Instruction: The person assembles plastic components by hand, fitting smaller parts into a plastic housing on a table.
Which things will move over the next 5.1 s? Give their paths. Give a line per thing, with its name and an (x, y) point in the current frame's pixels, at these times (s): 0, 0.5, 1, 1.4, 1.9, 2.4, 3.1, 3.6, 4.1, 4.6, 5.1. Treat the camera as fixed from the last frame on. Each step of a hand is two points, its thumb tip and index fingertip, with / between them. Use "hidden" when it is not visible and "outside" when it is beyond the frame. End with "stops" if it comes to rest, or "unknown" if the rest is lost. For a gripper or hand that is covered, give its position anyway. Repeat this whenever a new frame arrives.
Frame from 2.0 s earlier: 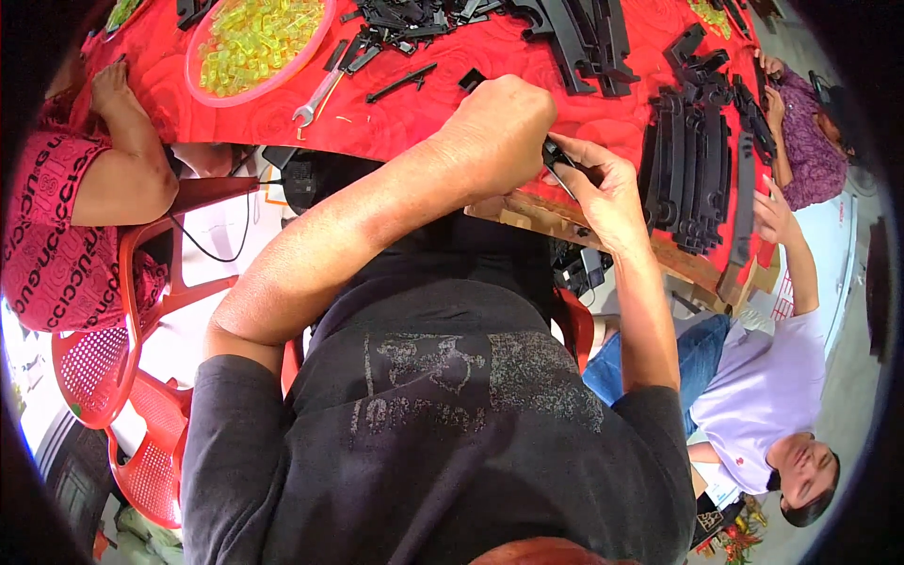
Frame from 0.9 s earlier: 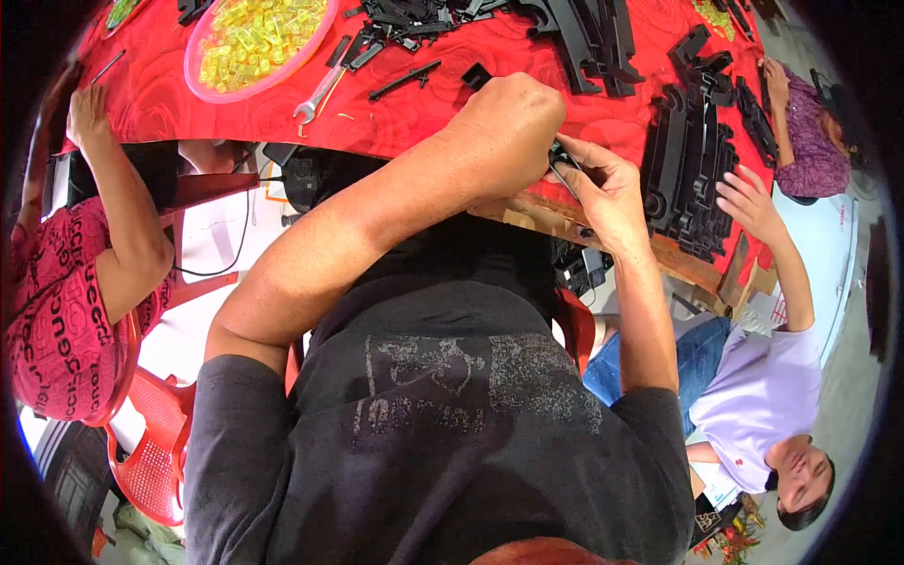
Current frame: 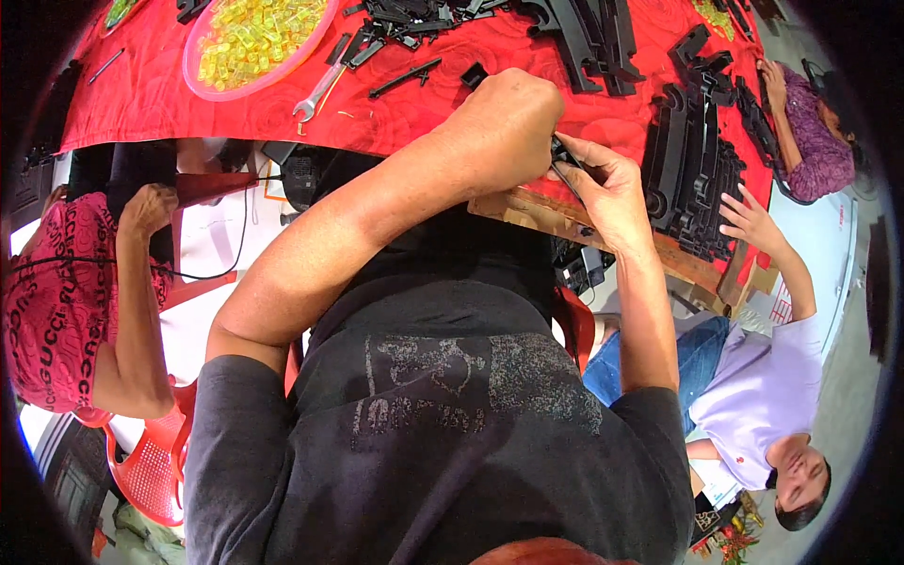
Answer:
long black plastic housing: (557, 147) (561, 149) (556, 147) (556, 148) (558, 150) (558, 148) (566, 119) (571, 123) stops
left hand: (538, 133)/(537, 128) (542, 132)/(541, 125) (537, 135)/(536, 127) (536, 134)/(534, 130) (539, 132)/(533, 129) (540, 130)/(533, 125) (552, 135)/(549, 105) (560, 153)/(558, 109) (565, 158)/(570, 123) (563, 163)/(570, 139) (559, 166)/(567, 141)
right hand: (557, 166)/(549, 137) (558, 166)/(550, 136) (558, 168)/(549, 139) (558, 170)/(550, 141) (557, 164)/(551, 138) (558, 165)/(553, 137) (567, 150)/(567, 121) (571, 151)/(573, 120) (579, 156)/(579, 128) stops

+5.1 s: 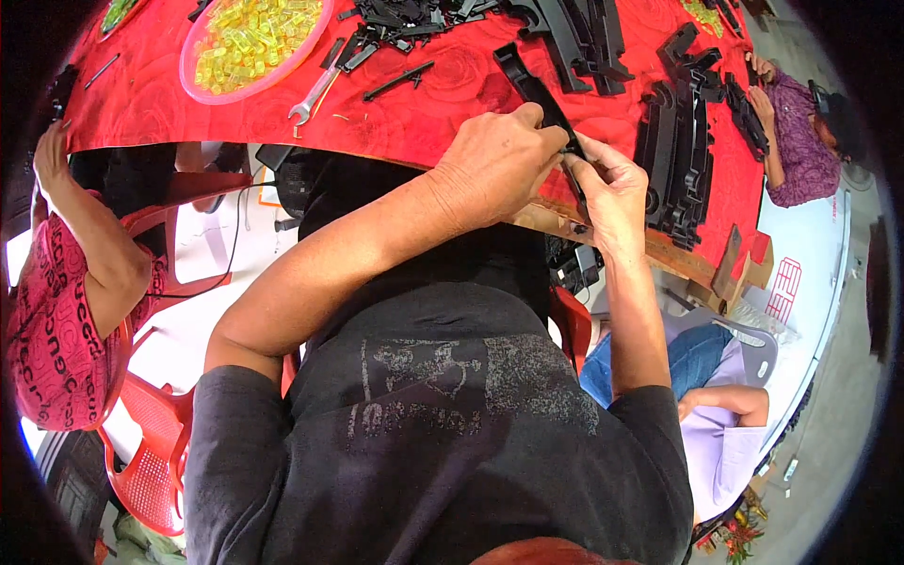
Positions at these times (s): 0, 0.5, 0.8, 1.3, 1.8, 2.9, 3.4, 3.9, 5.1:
long black plastic housing: (559, 123) (561, 124) (566, 124) (566, 127) (573, 126) (574, 132) (573, 140) (584, 143) (548, 139)
left hand: (548, 163)/(555, 138) (543, 162)/(557, 139) (552, 164)/(563, 140) (556, 168)/(562, 143) (564, 172)/(576, 136) (559, 151)/(558, 121) (562, 138)/(549, 124) (570, 134)/(561, 122) (531, 126)/(524, 117)

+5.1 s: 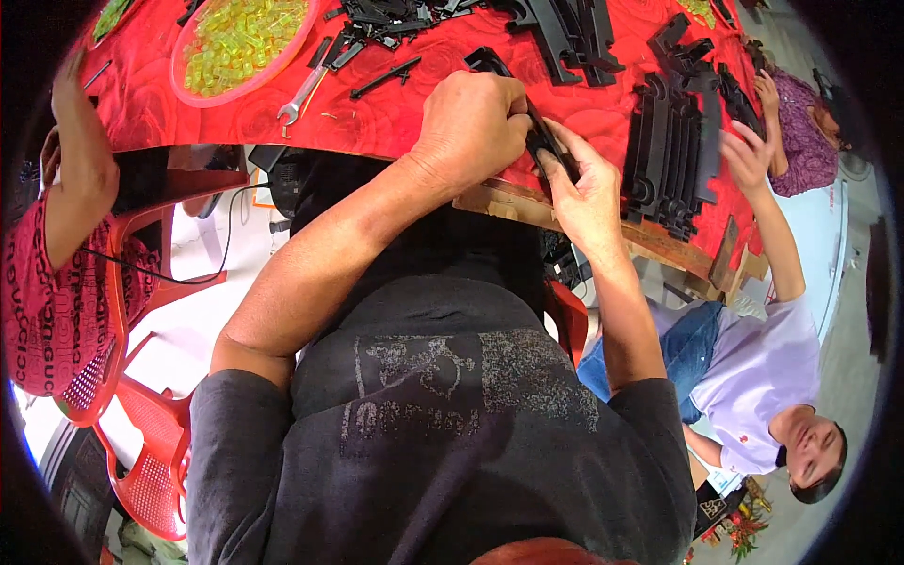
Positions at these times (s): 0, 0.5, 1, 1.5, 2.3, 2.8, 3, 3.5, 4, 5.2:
long black plastic housing: (538, 131) (539, 132) (537, 127) (532, 129) (528, 121) (526, 116) (524, 116) stops
left hand: (521, 119)/(513, 110) (525, 120)/(513, 112) (525, 119)/(512, 112) (519, 123)/(508, 118) (510, 135)/(511, 119) (493, 144)/(497, 119) (497, 140)/(504, 113) (511, 163)/(513, 134) (525, 183)/(521, 143) (386, 78)/(374, 71)
right hand: (542, 157)/(543, 125) (555, 150)/(554, 128) (541, 145)/(543, 137) (536, 143)/(540, 137) (548, 144)/(550, 137) (544, 142)/(551, 146) (542, 142)/(550, 149) (539, 141)/(549, 158) (533, 135)/(548, 148) (532, 134)/(546, 149)

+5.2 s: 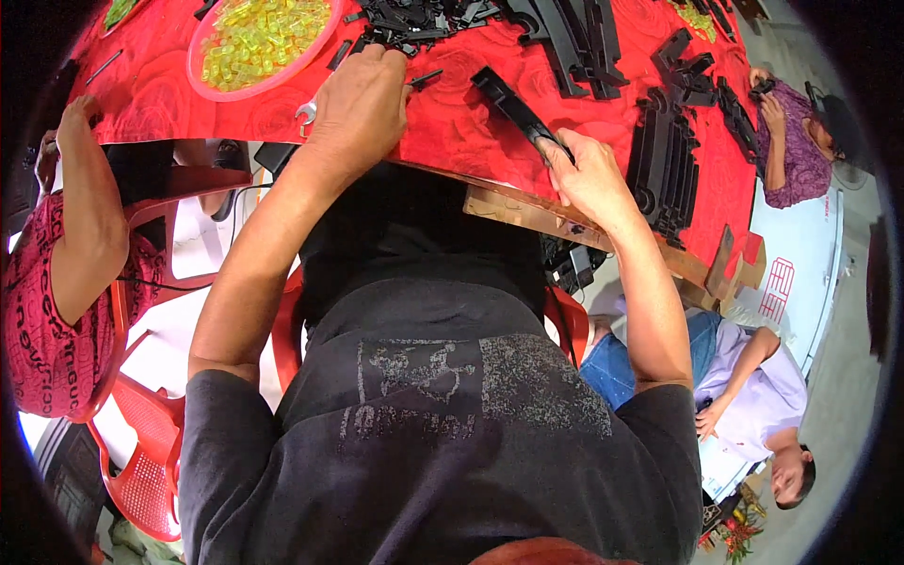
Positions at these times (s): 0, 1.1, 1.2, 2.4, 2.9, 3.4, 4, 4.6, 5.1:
long black plastic housing: (528, 124) (536, 134) (536, 133) (536, 140) (540, 144) (536, 138) (538, 139) (532, 138) (540, 146)
left hand: (404, 84)/(393, 76) (495, 124)/(494, 121) (495, 124)/(494, 121) (505, 128)/(497, 123) (499, 140)/(498, 134) (504, 134)/(495, 129) (515, 135)/(498, 133) (497, 135)/(494, 133) (510, 132)/(497, 128)
right hand: (541, 144)/(553, 160) (547, 156)/(557, 180) (546, 156)/(557, 180) (549, 159)/(552, 178) stops

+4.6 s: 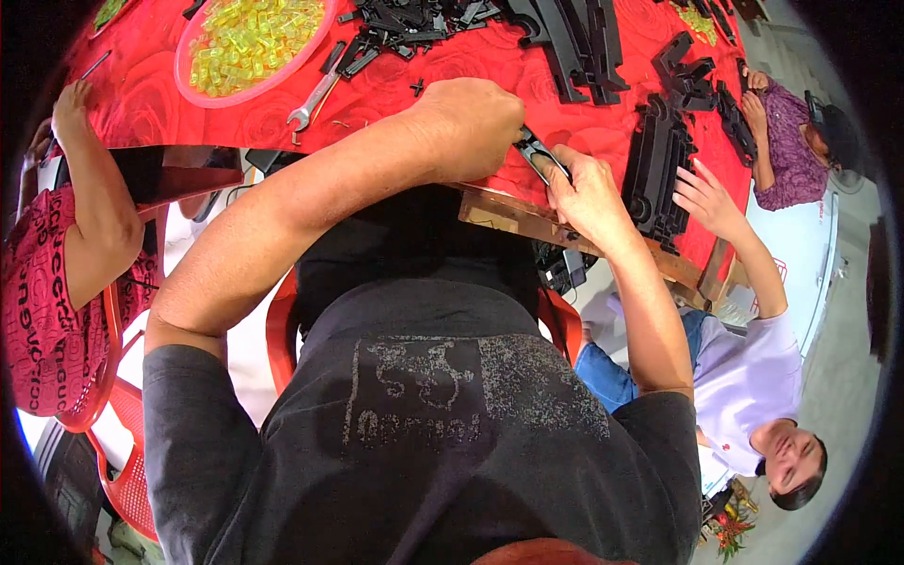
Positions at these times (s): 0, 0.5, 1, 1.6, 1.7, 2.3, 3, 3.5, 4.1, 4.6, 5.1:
long black plastic housing: (528, 143) (536, 151) (534, 149) (531, 143) (533, 143) (533, 145) (537, 149) (532, 138) (535, 137) (540, 147) (510, 172)
left hand: (494, 140)/(489, 137) (507, 137)/(493, 132) (500, 145)/(495, 140) (506, 141)/(488, 139) (502, 143)/(490, 141) (495, 141)/(491, 136) (496, 155)/(494, 148) (506, 149)/(493, 143) (506, 125)/(490, 124) (524, 136)/(511, 141) (506, 128)/(488, 127)
right hand: (544, 167)/(547, 172) (543, 166)/(550, 176) (547, 170)/(549, 176) (542, 164)/(552, 178) (542, 166)/(551, 179) (543, 166)/(548, 171) (542, 166)/(545, 170) (540, 156)/(542, 177) (559, 131)/(521, 149) (557, 152)/(524, 157) (538, 187)/(546, 178)

